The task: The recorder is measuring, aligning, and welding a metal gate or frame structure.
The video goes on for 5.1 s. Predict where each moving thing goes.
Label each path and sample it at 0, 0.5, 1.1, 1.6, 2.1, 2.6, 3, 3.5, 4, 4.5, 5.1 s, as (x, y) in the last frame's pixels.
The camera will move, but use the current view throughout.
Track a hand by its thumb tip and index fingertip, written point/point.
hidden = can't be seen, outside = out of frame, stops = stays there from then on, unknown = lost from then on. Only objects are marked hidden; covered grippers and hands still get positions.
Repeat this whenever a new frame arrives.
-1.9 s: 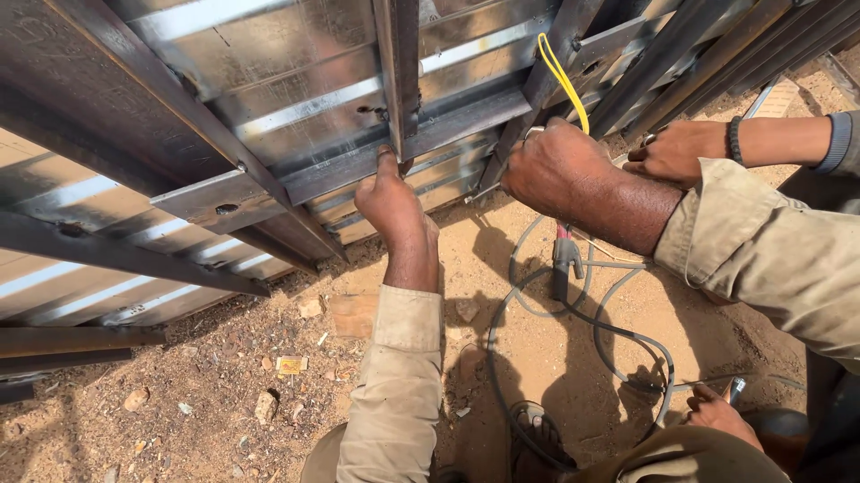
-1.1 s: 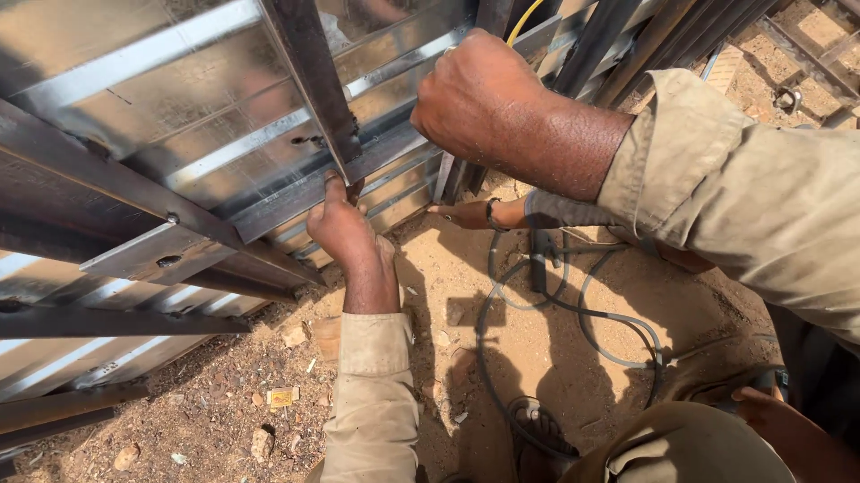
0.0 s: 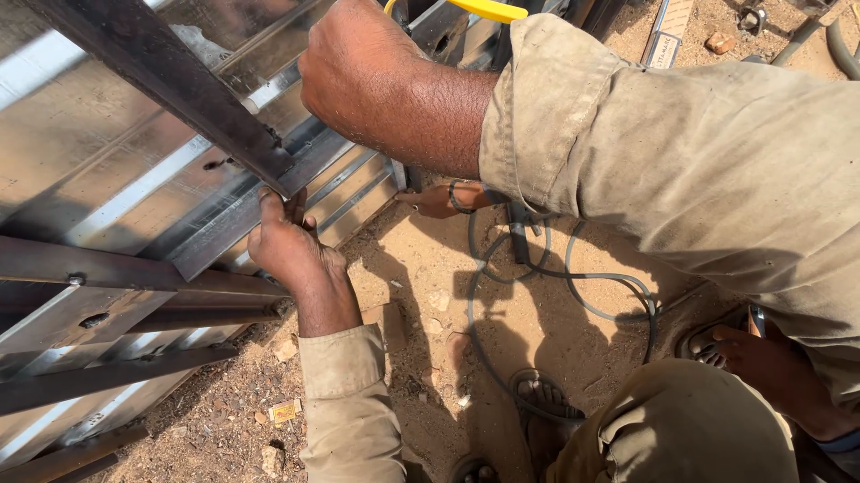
tape measure with yellow strap: (387, 13) (491, 15) (391, 69) (513, 59) (494, 45) (486, 114) (374, 175) (166, 238) (146, 305) stops
left hand: (263, 192)/(278, 185) (263, 196)/(276, 184) (247, 195)/(271, 204) (237, 193)/(269, 216) (237, 194)/(270, 215) (241, 186)/(279, 208) (242, 187)/(287, 206) (267, 182)/(285, 195) (279, 181)/(280, 184) stops
right hand: (370, 104)/(374, 91) (376, 100)/(368, 84) (435, 131)/(434, 125) (477, 232)/(464, 219) (479, 201)/(462, 205) (416, 154)/(382, 160) (385, 174)/(362, 175) (222, 287)/(221, 278) (166, 261)/(157, 252) (175, 261)/(151, 246) (178, 259)/(150, 246)

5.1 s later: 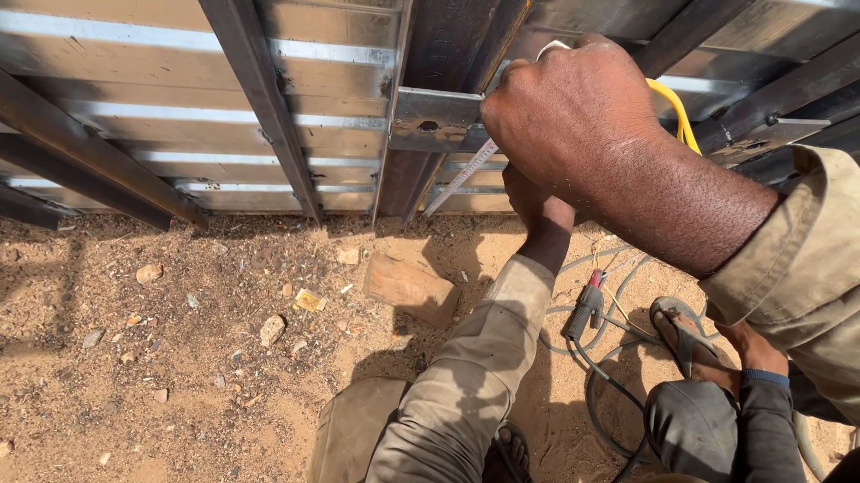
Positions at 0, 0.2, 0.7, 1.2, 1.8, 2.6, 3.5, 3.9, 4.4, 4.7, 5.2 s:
left hand: (564, 145)/(544, 147) (557, 145)/(547, 147) (529, 143)/(539, 135) (544, 141)/(549, 138) (537, 144)/(545, 134) (541, 138)/(546, 129) (518, 144)/(536, 126) (515, 143)/(535, 125) (519, 147)/(536, 134) (518, 144)/(530, 131) (520, 141)/(537, 127)
right hand: (543, 150)/(545, 126) (540, 150)/(544, 129) (536, 144)/(536, 126) (534, 133)/(541, 122) (535, 128)/(541, 120) (718, 295)/(719, 273) (693, 307)/(700, 312) (696, 288)/(697, 299) (695, 299)/(690, 300) (687, 292)/(688, 304) (702, 300)/(705, 303)

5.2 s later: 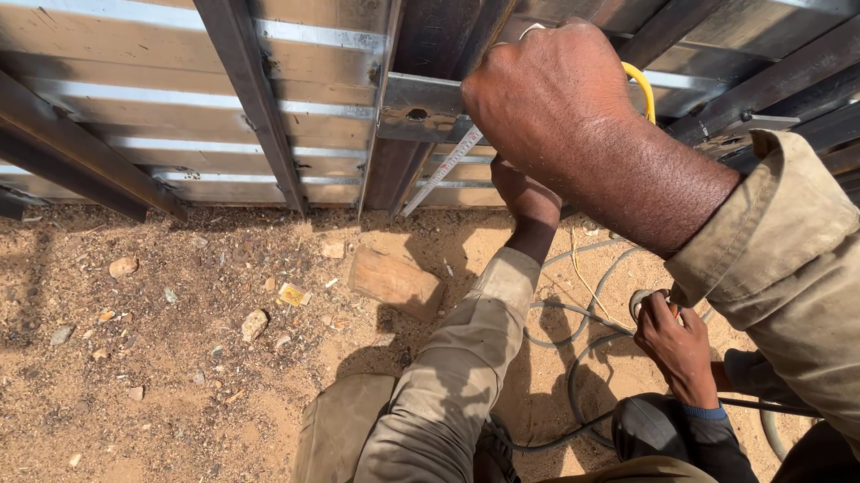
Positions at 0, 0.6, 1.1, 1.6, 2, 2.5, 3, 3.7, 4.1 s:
left hand: (511, 141)/(528, 127) (502, 143)/(522, 126) (519, 141)/(530, 129) (544, 143)/(521, 133) (506, 141)/(518, 126) (507, 139)/(523, 123) (500, 140)/(521, 120) stops

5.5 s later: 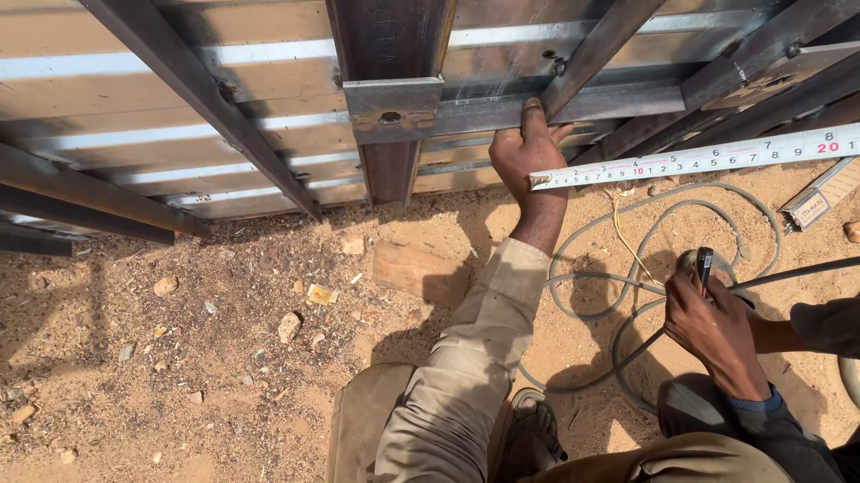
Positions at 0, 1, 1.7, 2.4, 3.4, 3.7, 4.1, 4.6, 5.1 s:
tape measure with yellow strap: (726, 157) (757, 203) (642, 162) (657, 107) (645, 111) stops
left hand: (531, 101)/(548, 143) (522, 100)/(546, 124) (533, 101)/(547, 127) (531, 100)/(549, 119) (528, 103)/(539, 125) (525, 102)/(539, 121) (525, 101)/(537, 120) (524, 101)/(533, 117) (522, 100)/(529, 124)
right hand: (727, 278)/(721, 277) (682, 270)/(668, 274) (758, 244)/(758, 241) (683, 276)/(654, 281) (661, 287)/(665, 282) (662, 291)/(664, 282) (665, 297)/(673, 291) (665, 298)/(671, 286) (661, 302)/(677, 297)

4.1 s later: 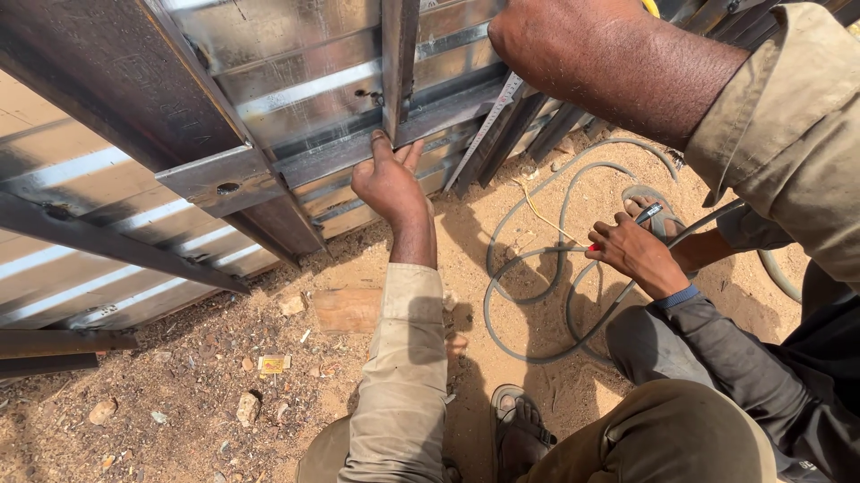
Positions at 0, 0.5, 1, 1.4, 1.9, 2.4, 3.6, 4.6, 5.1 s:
tape measure with yellow strap: (505, 94) (503, 95) (503, 98) (500, 96) (500, 98) (496, 98) (491, 104) (480, 121) (480, 120)

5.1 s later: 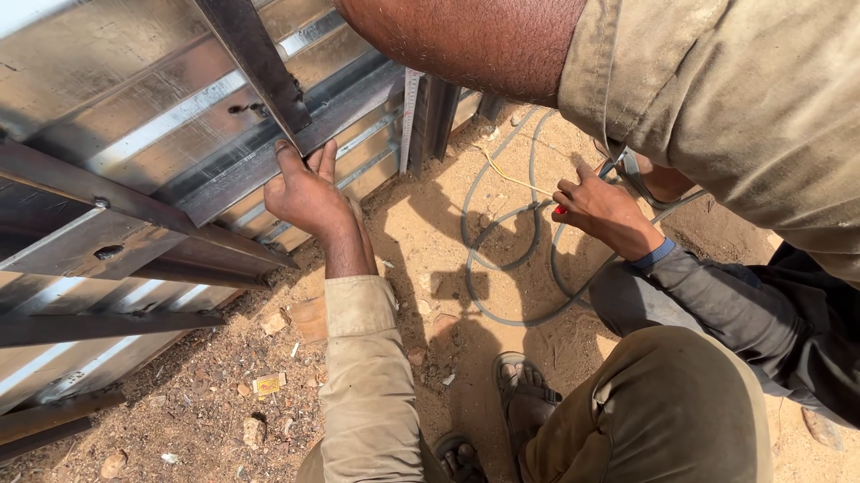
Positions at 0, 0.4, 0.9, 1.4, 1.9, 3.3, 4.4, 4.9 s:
tape measure with yellow strap: (410, 94) (407, 92) (408, 94) (405, 94) (405, 94) (407, 91) (412, 94) (540, 59)
right hand: (574, 207)/(572, 200) (561, 213)/(568, 196) (572, 205)/(574, 197) (565, 214)/(568, 196) (571, 209)/(571, 203) (577, 213)/(572, 202) (587, 212)/(580, 204) (585, 212)/(553, 214)

